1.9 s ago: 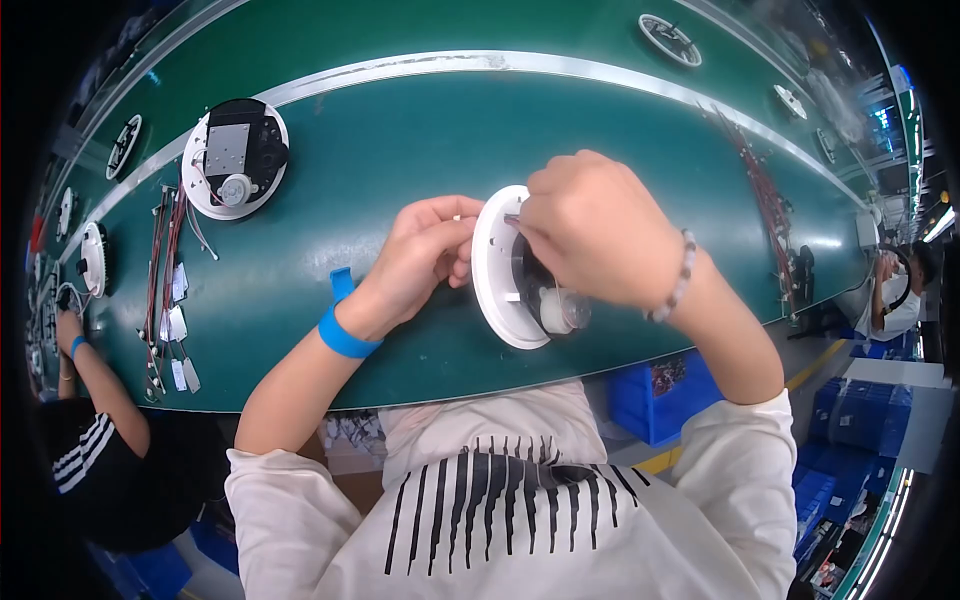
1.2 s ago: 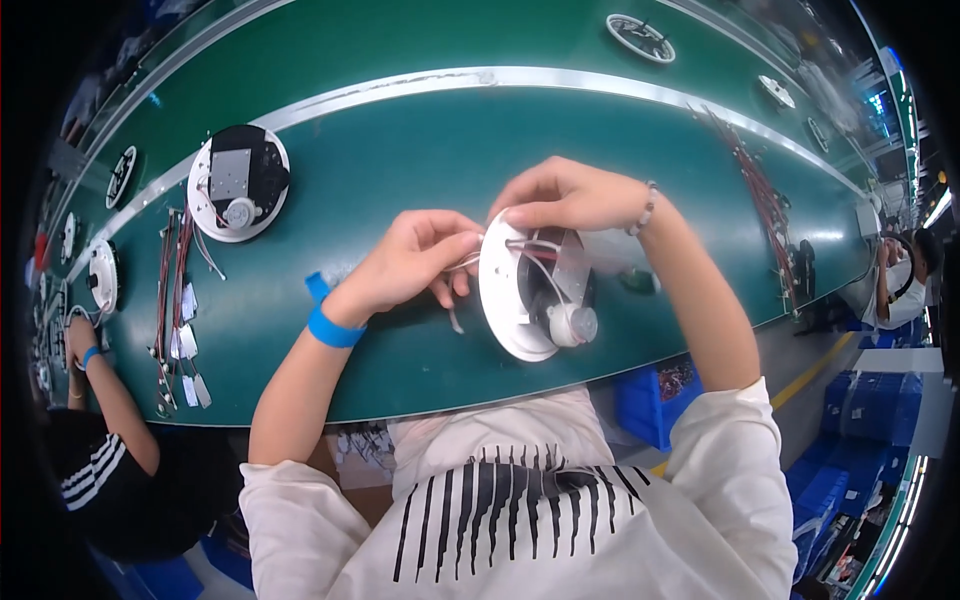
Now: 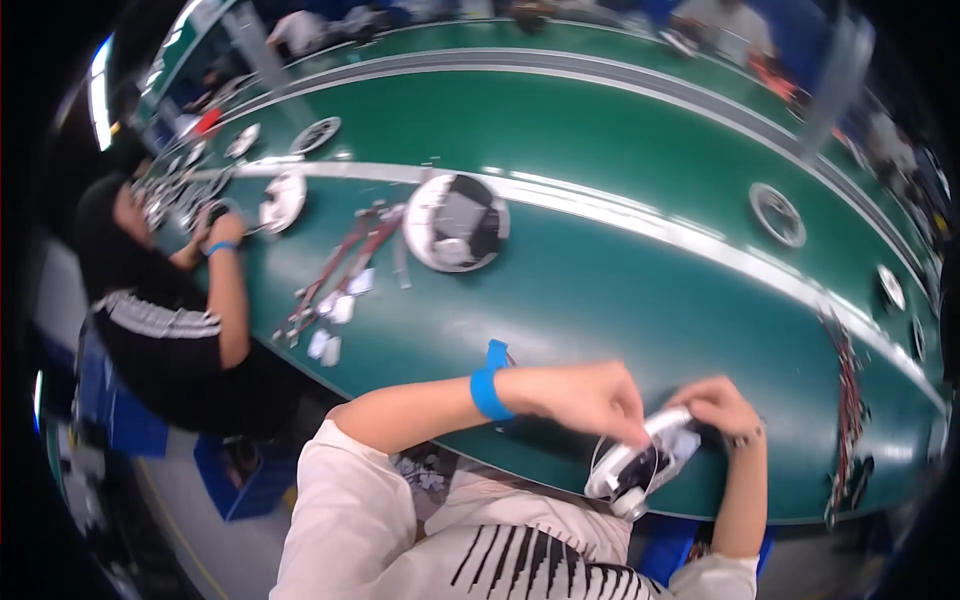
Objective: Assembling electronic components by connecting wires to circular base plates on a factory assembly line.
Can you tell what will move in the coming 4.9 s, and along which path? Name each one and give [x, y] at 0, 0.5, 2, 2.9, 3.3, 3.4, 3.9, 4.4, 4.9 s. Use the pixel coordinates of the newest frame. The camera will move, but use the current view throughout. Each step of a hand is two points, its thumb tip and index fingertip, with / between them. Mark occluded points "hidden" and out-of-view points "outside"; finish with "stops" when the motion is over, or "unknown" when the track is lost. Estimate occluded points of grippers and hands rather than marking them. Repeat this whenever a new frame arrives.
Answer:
white round base plate with black motor module: [642, 457] [294, 192] [316, 214] stops
white round base plate with black motor module: [456, 222] [456, 222] [662, 379] [668, 384] [667, 384] [668, 383] [666, 383] [674, 383] [674, 383]
red and black wire harness with small circuit boards: hidden hidden hidden [394, 148] [357, 248] [357, 255] [358, 192] [370, 178] [688, 379]
red and black wire harness with small circuit boards: [630, 435] [250, 235] [291, 254] [291, 254] [291, 254] [291, 254] hidden hidden hidden
left hand: [641, 439]/[630, 435] [310, 217]/[299, 216] [498, 182]/[500, 167] [387, 153]/[400, 140] [373, 255]/[361, 223] [379, 258]/[366, 237] [371, 194]/[366, 196] [384, 184]/[382, 185] [662, 409]/[657, 415]
right hand: [686, 406]/[675, 405] [678, 402]/[664, 397] [745, 343]/[712, 351] [734, 343]/[712, 363] [733, 343]/[711, 362] [731, 344]/[710, 360] [729, 342]/[709, 361] [757, 339]/[736, 347] [712, 353]/[694, 344]

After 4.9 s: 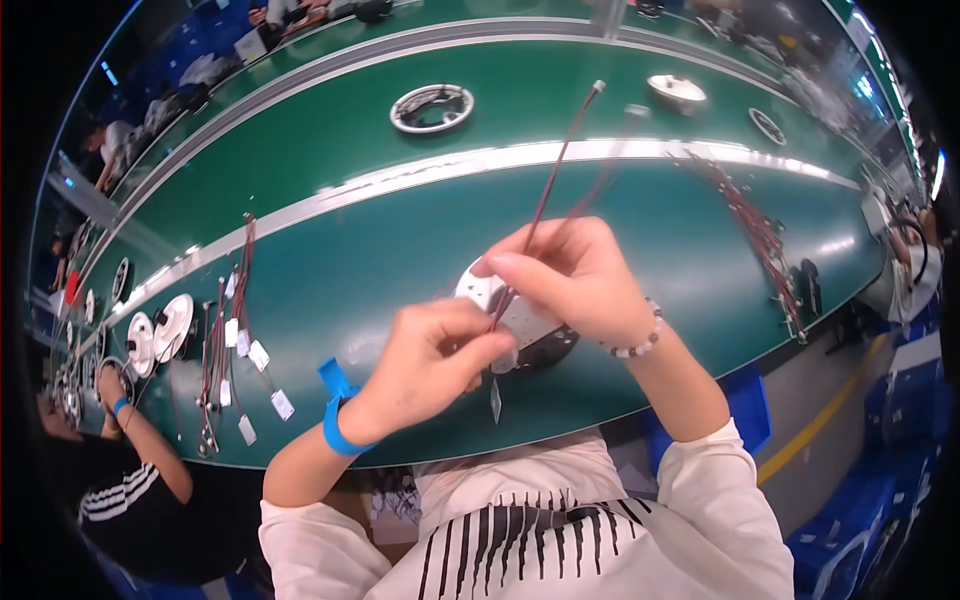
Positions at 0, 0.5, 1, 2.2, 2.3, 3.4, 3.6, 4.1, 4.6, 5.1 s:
white round base plate with black motor module: [518, 312] [518, 312] [508, 305] [501, 317] [494, 321] [523, 283] [508, 279] [517, 278] [515, 275] [521, 295]
red and black wire harness with small circuit boards: [506, 300] [506, 319] [514, 308] [561, 310] [550, 289] [539, 293] [507, 268] [517, 270] [515, 275] [529, 309]
left hand: [504, 341]/[506, 349] [461, 290]/[454, 188] [485, 234]/[517, 237] [454, 276]/[472, 303] [446, 286]/[452, 315] [466, 284]/[475, 290] [455, 282]/[465, 290] [464, 285]/[475, 287] [466, 286]/[479, 281] [480, 296]/[491, 294]
right hand: [502, 264]/[485, 264] [506, 324]/[502, 357] [518, 289]/[505, 289] [504, 327]/[498, 311] [465, 337]/[473, 325] [491, 271]/[514, 264] [496, 244]/[523, 240] [514, 252]/[514, 248] [509, 250]/[512, 247] [495, 278]/[506, 270]

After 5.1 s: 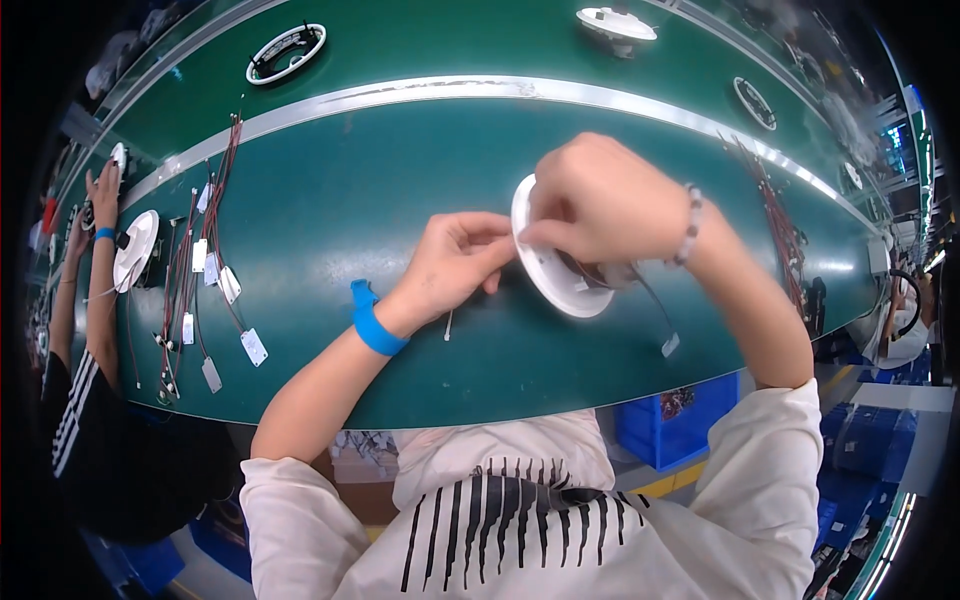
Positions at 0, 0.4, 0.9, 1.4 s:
white round base plate with black motor module: [567, 247] [568, 254] [581, 261] [576, 287]
red and black wire harness with small circuit boards: [578, 267] [522, 232] [494, 220] [570, 269]
left hand: [519, 240]/[529, 239] [437, 218]/[443, 221] [295, 170]/[282, 131] [561, 262]/[522, 270]
right hand: [548, 224]/[562, 216] [572, 176]/[551, 190] [594, 179]/[570, 193] [600, 201]/[579, 217]

